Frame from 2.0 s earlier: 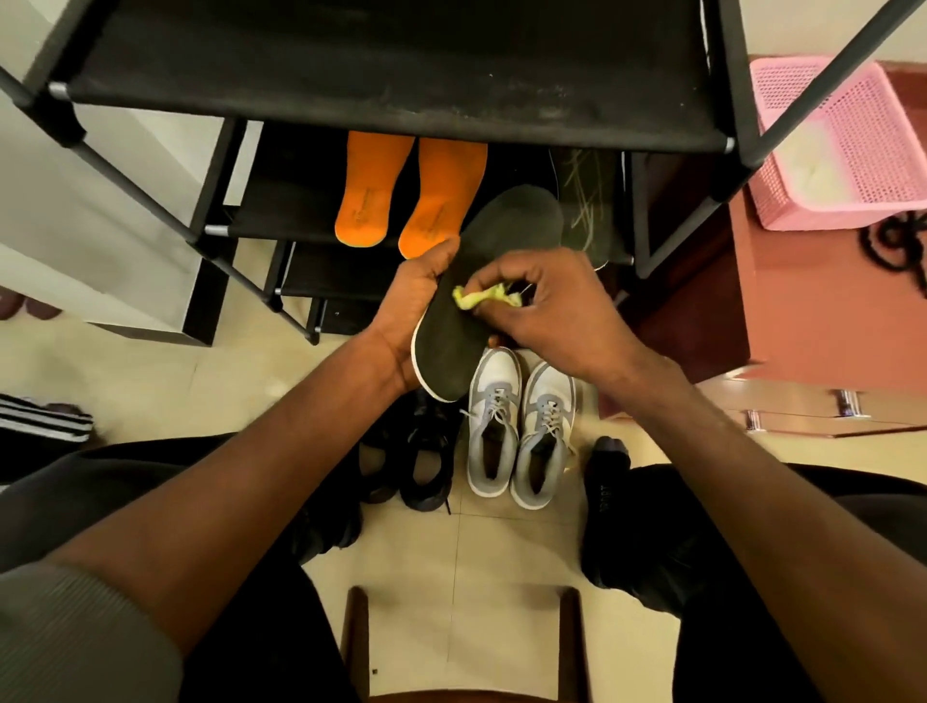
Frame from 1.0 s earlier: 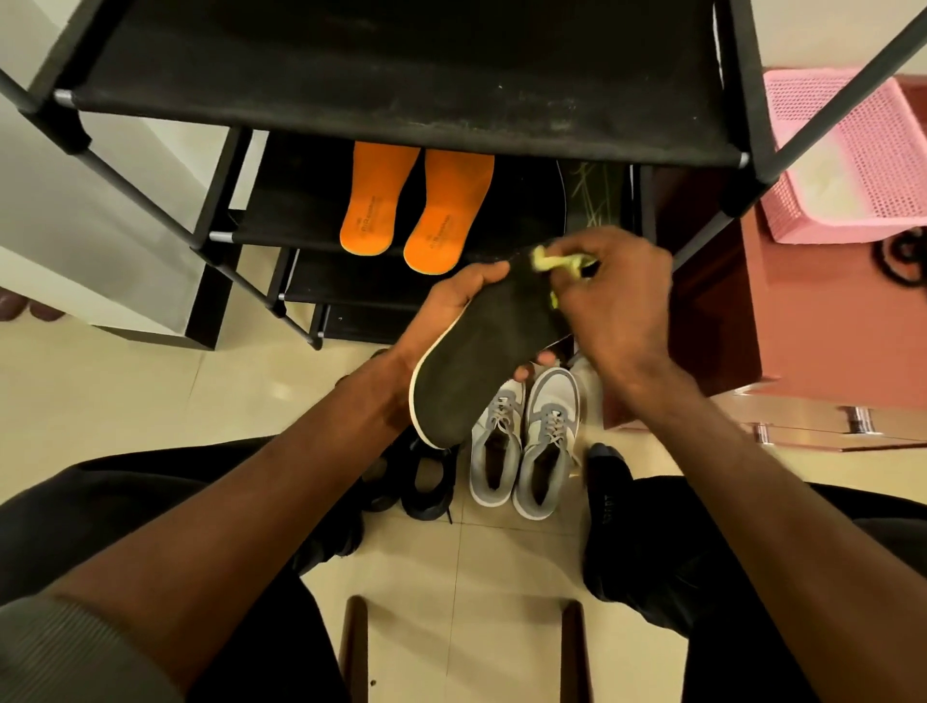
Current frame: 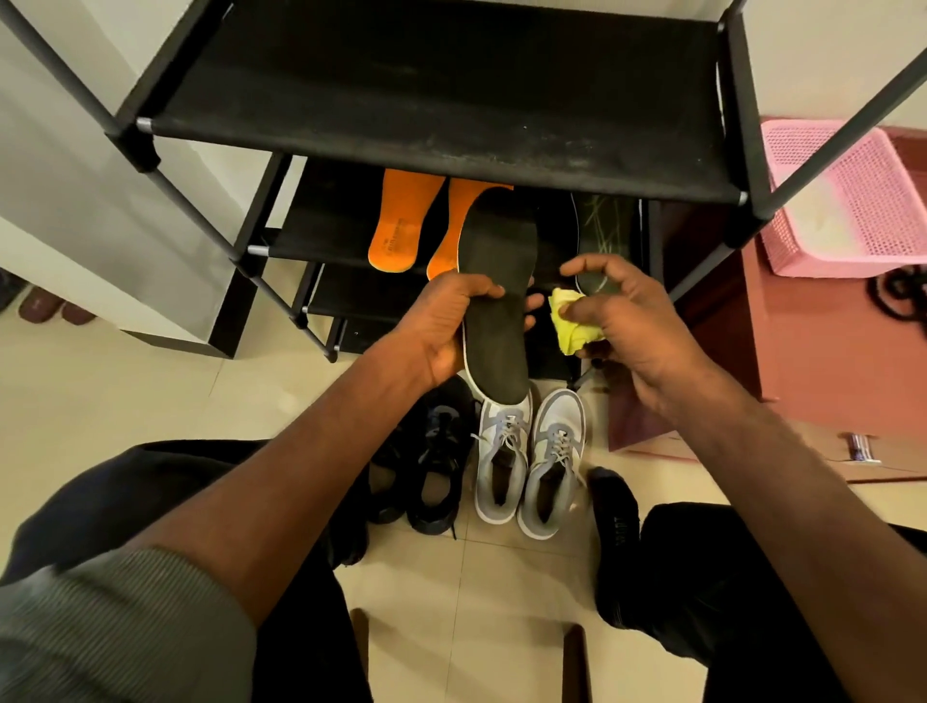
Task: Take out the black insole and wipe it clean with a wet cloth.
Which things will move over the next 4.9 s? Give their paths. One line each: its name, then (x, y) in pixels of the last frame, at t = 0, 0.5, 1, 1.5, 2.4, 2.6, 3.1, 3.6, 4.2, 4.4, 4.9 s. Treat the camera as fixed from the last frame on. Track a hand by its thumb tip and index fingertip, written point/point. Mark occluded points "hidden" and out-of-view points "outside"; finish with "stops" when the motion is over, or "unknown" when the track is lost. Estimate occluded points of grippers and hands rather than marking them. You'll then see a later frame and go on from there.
plain black insole: (497, 294) (526, 326) (554, 348) (527, 334) (508, 302) (498, 293) (527, 327) (511, 314) (487, 324) (521, 339) (509, 351)
small yellow cloth: (572, 322) (571, 275) (627, 254) (543, 284) (548, 291) (502, 324) (538, 289) (550, 293) (528, 296) (619, 264) (502, 342)
left hand: (503, 297)/(523, 284) (536, 265)/(586, 297) (560, 289)/(599, 315) (529, 269)/(582, 292) (504, 269)/(541, 278) (490, 264)/(525, 263) (512, 277)/(560, 295) (501, 272)/(536, 284) (475, 265)/(511, 267) (506, 288)/(552, 276) (510, 262)/(539, 290)
right hand: (565, 311)/(563, 272) (573, 286)/(561, 266) (630, 257)/(617, 236) (548, 289)/(534, 271) (555, 301)/(538, 280) (509, 332)/(488, 315) (541, 302)/(526, 281) (550, 297)/(540, 275) (533, 300)/(536, 276) (614, 270)/(610, 249) (508, 344)/(494, 333)

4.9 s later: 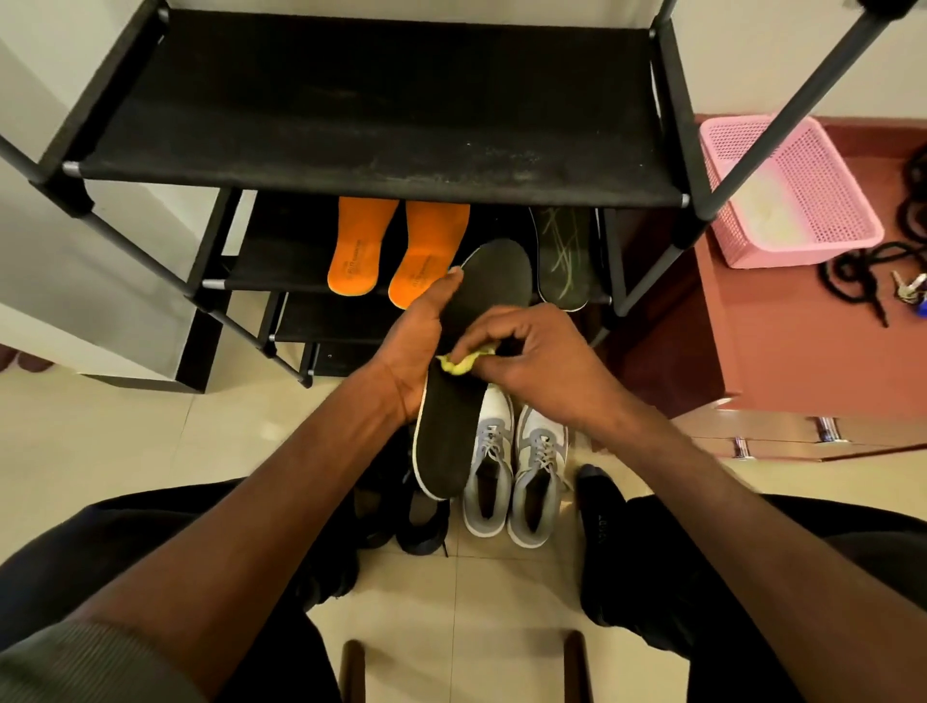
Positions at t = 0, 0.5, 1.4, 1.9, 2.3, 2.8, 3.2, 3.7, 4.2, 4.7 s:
plain black insole: (459, 377) (435, 325) (491, 267) stops
black insole with chalk marks: (562, 254) (562, 254) (562, 254) (562, 254) (562, 254) (562, 254) (566, 259) (567, 298) (454, 345) (513, 427)
small yellow cloth: (463, 361) (507, 381) (537, 327) (536, 329) (548, 325) (556, 337) (565, 325) (558, 354) (543, 419) (554, 301)
left hand: (465, 279)/(498, 303) (426, 270)/(452, 281) (470, 349)/(479, 360) (467, 326)/(483, 336) (480, 324)/(491, 336) (468, 328)/(485, 331) (479, 306)/(488, 318) (490, 262)/(492, 311) (425, 244)/(468, 268) (453, 274)/(526, 332)
right hand: (469, 362)/(454, 353) (481, 367)/(473, 368) (516, 309)/(523, 310) (513, 311)/(520, 308) (535, 307)/(531, 307) (547, 299)/(550, 316) (557, 295)/(551, 312) (540, 322)/(532, 329) (495, 384)/(502, 403) (525, 291)/(531, 275)

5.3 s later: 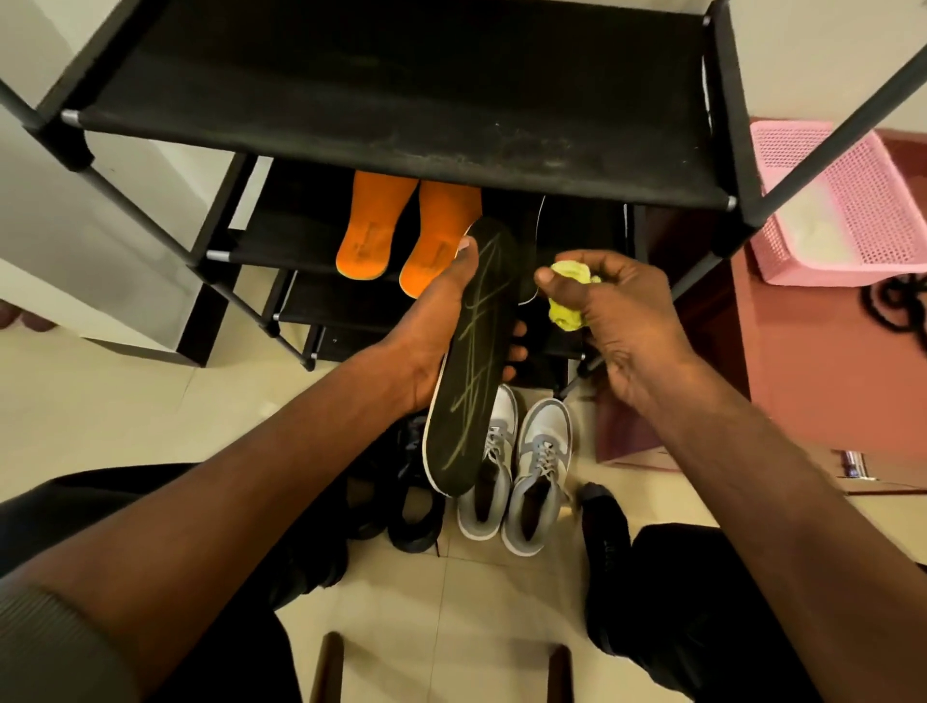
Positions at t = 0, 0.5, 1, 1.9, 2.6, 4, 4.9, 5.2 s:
black insole with chalk marks: (472, 359) (479, 363) (478, 356) (466, 367) (471, 366) (441, 397) (463, 400) (469, 396)
small yellow cloth: (569, 294) (535, 305) (533, 290) (516, 295) (552, 265) (494, 312) (552, 275) (550, 268)
left hand: (469, 238)/(524, 302) (484, 238)/(540, 274) (477, 230)/(530, 265) (489, 242)/(552, 282) (500, 258)/(560, 289) (497, 268)/(531, 299) (507, 278)/(547, 303) (510, 273)/(551, 296)
right hand: (540, 275)/(555, 262) (518, 269)/(543, 260) (521, 291)/(525, 278) (511, 311)/(507, 282) (553, 265)/(556, 245) (494, 320)/(481, 299) (546, 275)/(538, 254) (546, 268)/(536, 247)

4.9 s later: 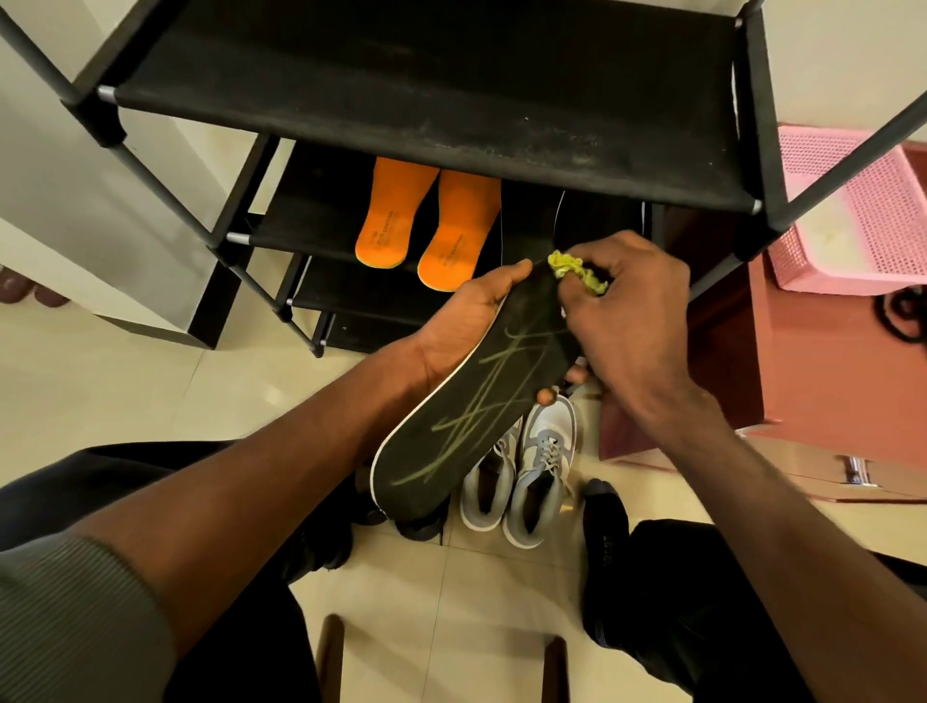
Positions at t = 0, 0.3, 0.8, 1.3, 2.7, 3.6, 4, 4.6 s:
black insole with chalk marks: (485, 388) (490, 385) (500, 380) (497, 380) (495, 386) (506, 366) (479, 365) (486, 374)
small yellow cloth: (575, 270) (573, 263) (599, 258) (559, 280) (562, 273) (627, 232) (511, 283) (548, 280)
left hand: (531, 271)/(571, 297) (534, 266)/(576, 291) (545, 263)/(596, 300) (525, 261)/(578, 291) (530, 260)/(578, 289) (547, 237)/(599, 282) (511, 221)/(563, 256) (512, 243)/(563, 265)
right hand: (569, 269)/(562, 249) (570, 262)/(560, 242) (596, 256)/(591, 234) (555, 283)/(544, 262) (559, 274)/(547, 252) (635, 238)/(626, 209) (527, 301)/(513, 273) (544, 288)/(535, 264)

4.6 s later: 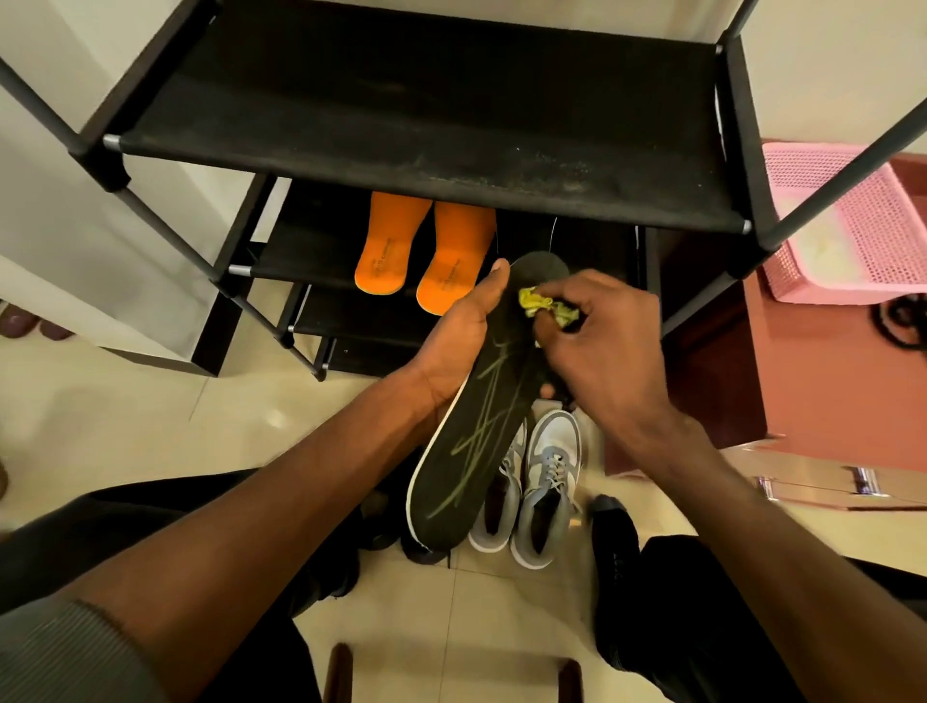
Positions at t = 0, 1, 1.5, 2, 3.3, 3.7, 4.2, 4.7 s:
black insole with chalk marks: (487, 399) (496, 385) (481, 384) (481, 385) (496, 381) (499, 388) (490, 387) (489, 396)
small yellow cloth: (545, 304) (538, 312) (507, 329) (506, 327) (567, 295) (555, 300) (550, 302) (554, 295)
left hand: (507, 270)/(558, 290) (485, 255)/(552, 286) (479, 252)/(542, 274) (481, 253)/(548, 276) (495, 253)/(555, 280) (493, 257)/(558, 285) (489, 257)/(550, 280) (499, 272)/(561, 292)
right hand: (541, 312)/(531, 288) (536, 317)/(525, 293) (514, 326)/(504, 305) (511, 326)/(503, 306) (568, 301)/(553, 280) (553, 304)/(541, 282) (550, 311)/(536, 288) (552, 302)/(544, 278)

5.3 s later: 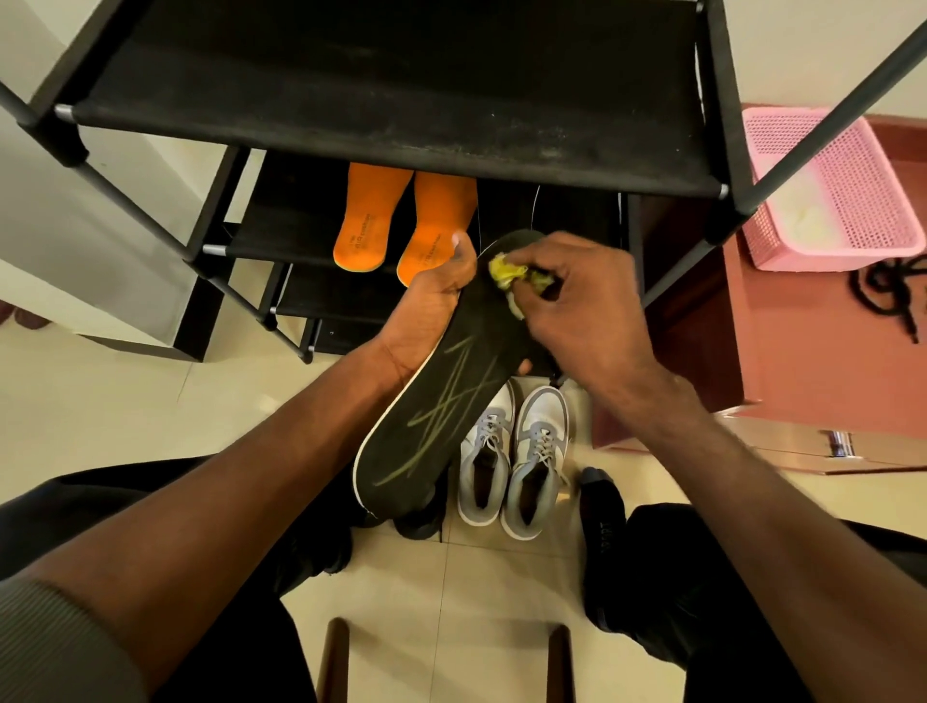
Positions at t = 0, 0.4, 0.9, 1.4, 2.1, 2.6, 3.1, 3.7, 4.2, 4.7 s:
black insole with chalk marks: (452, 374) (436, 377) (457, 359) (452, 352) (454, 366) (455, 365) (460, 356) (457, 334) (475, 329) (464, 330)
small yellow cloth: (513, 275) (480, 294) (531, 278) (500, 294) (500, 310) (497, 304) (543, 276) (555, 270) (537, 278) (474, 310)
left hand: (483, 247)/(534, 289) (475, 252)/(513, 278) (467, 253)/(504, 263) (457, 231)/(502, 244) (460, 260)/(509, 281) (466, 250)/(511, 267) (462, 239)/(500, 231) (478, 256)/(515, 266) (491, 252)/(539, 274) (481, 241)/(528, 258)
right hand: (516, 279)/(506, 253) (486, 302)/(474, 276) (530, 287)/(517, 262) (505, 304)/(491, 283) (497, 314)/(485, 301) (493, 309)/(479, 291) (548, 281)/(536, 260) (555, 265)/(548, 247) (534, 279)/(528, 261) (472, 315)/(461, 291)

